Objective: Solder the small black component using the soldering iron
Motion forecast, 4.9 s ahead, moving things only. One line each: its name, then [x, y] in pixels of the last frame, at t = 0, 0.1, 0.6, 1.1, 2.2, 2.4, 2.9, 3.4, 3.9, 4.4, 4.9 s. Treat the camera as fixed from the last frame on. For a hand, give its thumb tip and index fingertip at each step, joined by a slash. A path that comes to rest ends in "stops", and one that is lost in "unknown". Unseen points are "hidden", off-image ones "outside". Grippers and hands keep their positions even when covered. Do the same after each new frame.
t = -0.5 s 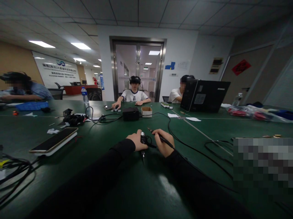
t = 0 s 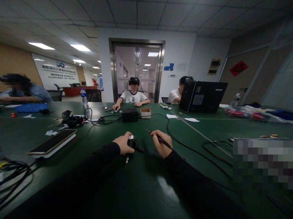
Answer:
black cylindrical component with metal ends: [130, 145] [124, 147] [60, 168] [50, 174] [140, 141] stops
left hand: [133, 151]/[132, 137] [126, 152]/[126, 138] [66, 167]/[69, 151] [60, 172]/[63, 154] [145, 148]/[140, 134] [146, 145]/[140, 132] [146, 144]/[140, 131] [147, 144]/[141, 129] [141, 129]/[136, 128] [138, 127]/[140, 130] [139, 130]/[140, 127]

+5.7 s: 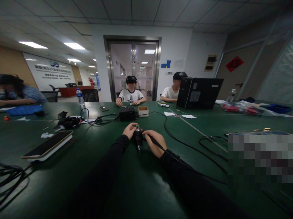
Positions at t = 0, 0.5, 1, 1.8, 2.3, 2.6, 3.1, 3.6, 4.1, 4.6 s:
black cylindrical component with metal ends: [138, 137] [139, 137] [139, 138] [138, 138] [138, 138] [139, 138] [138, 137] [138, 138] [138, 138] [128, 141]
left hand: [136, 129]/[138, 125] [136, 129]/[137, 125] [136, 129]/[137, 126] [135, 129]/[137, 125] [136, 129]/[137, 125] [136, 129]/[137, 125] [135, 129]/[137, 127] [133, 132]/[135, 127] [142, 138]/[138, 129] [131, 146]/[129, 133]

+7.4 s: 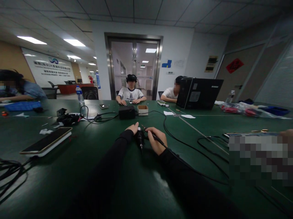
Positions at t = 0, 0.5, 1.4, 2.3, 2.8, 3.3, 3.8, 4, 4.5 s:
left hand: [141, 123]/[138, 129] [138, 126]/[138, 124] [138, 127]/[139, 123] [138, 127]/[139, 123] [138, 127]/[139, 123] [138, 127]/[139, 123] [138, 126]/[139, 123] stops

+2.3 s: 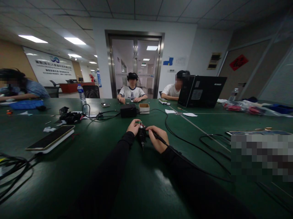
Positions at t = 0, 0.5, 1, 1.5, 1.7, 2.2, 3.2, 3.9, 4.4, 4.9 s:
black cylindrical component with metal ends: [142, 134] [142, 134] [142, 135] [142, 135] [142, 135] [142, 135] [121, 139] [95, 148] [71, 156] [132, 136]
left hand: [139, 125]/[140, 121] [139, 125]/[140, 122] [140, 126]/[140, 121] [140, 125]/[140, 122] [140, 125]/[140, 122] [139, 126]/[139, 124] [124, 144]/[123, 131] unknown

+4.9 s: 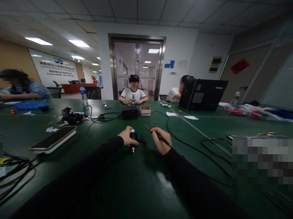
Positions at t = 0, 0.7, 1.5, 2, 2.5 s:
black cylindrical component with metal ends: [133, 138] [140, 139] stops
left hand: [138, 144]/[133, 131] [140, 127]/[137, 130] [139, 128]/[138, 123] stops

